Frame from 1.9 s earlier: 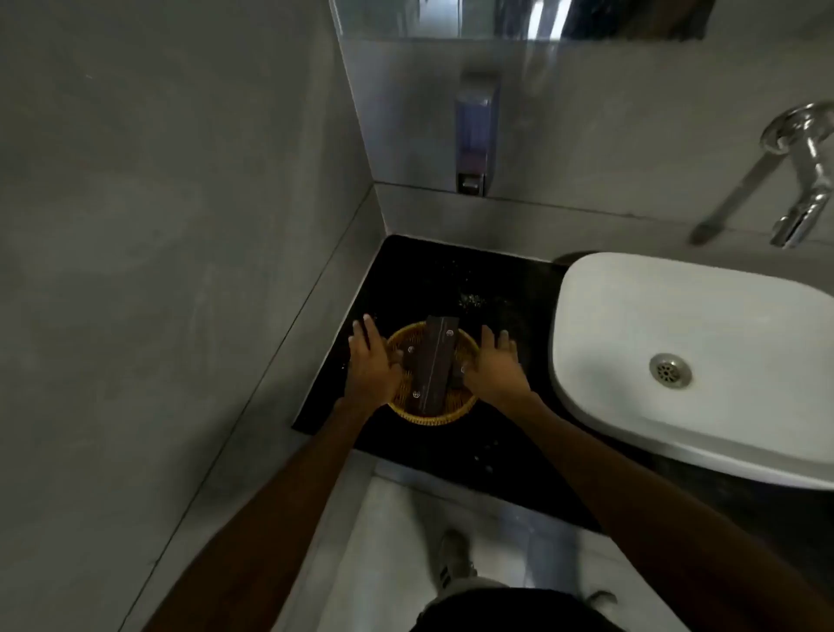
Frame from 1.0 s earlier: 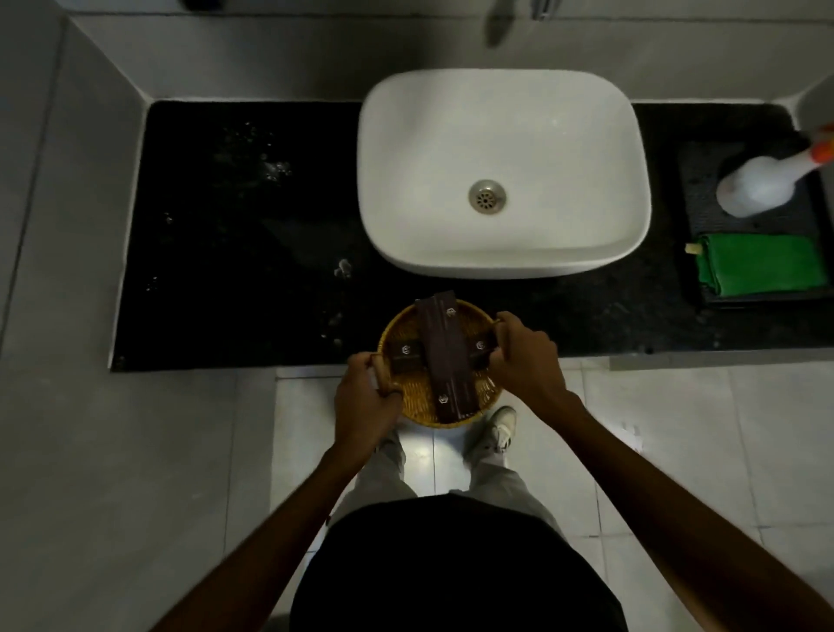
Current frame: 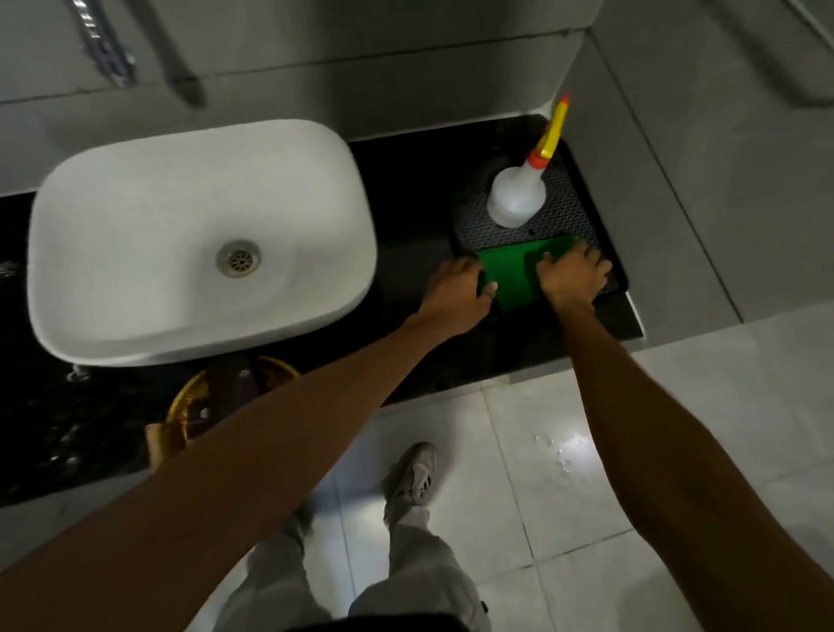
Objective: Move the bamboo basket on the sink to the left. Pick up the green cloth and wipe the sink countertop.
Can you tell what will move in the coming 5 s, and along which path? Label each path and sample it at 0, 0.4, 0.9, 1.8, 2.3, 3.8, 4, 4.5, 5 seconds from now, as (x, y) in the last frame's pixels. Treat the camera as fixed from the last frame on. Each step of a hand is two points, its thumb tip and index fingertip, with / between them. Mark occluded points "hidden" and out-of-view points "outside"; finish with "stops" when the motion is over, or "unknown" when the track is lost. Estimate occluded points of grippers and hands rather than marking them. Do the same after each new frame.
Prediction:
green cloth: (525, 271) (541, 264) (191, 274) (92, 250) (55, 275) (75, 265) (13, 266) (5, 300) outside
left hand: (495, 285)/(478, 261) (514, 258)/(507, 262) (82, 300)/(106, 296) outside outside outside outside outside outside
right hand: (545, 262)/(581, 251) (539, 246)/(565, 243) (166, 251)/(121, 247) (1, 248)/(17, 213) outside outside outside (5, 320)/(28, 285) outside/(14, 264)

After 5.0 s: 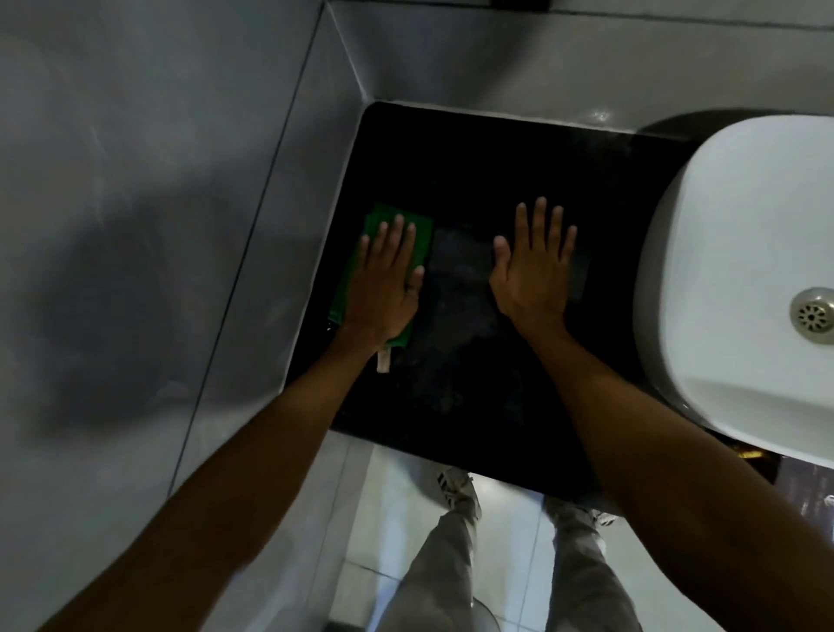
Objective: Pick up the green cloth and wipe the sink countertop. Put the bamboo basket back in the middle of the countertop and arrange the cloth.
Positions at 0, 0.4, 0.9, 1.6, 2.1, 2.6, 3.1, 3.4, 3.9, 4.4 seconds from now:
round bamboo basket with brown boxes: (798, 495) (798, 495) (798, 495) (798, 495) (798, 495) outside (579, 515) (456, 367) (445, 337) (445, 337)
green cloth: (383, 276) (334, 377) (451, 363) (467, 286) (474, 217) (472, 216) (472, 216) (472, 216) (472, 216) (501, 175)
left hand: (404, 269)/(393, 230) (359, 363)/(349, 323) (472, 383)/(484, 327) (375, 225)/(420, 264) (435, 242)/(423, 218) (732, 545)/(704, 493) (509, 497)/(493, 453) (377, 361)/(387, 350) (416, 220)/(400, 219) (488, 161)/(475, 147)
right hand: (504, 241)/(530, 210) (503, 240)/(530, 211) (549, 252)/(546, 237) (514, 255)/(532, 243) (559, 259)/(576, 217) outside (670, 544)/(696, 577) (525, 393)/(540, 401) (539, 245)/(565, 233) (543, 176)/(558, 169)

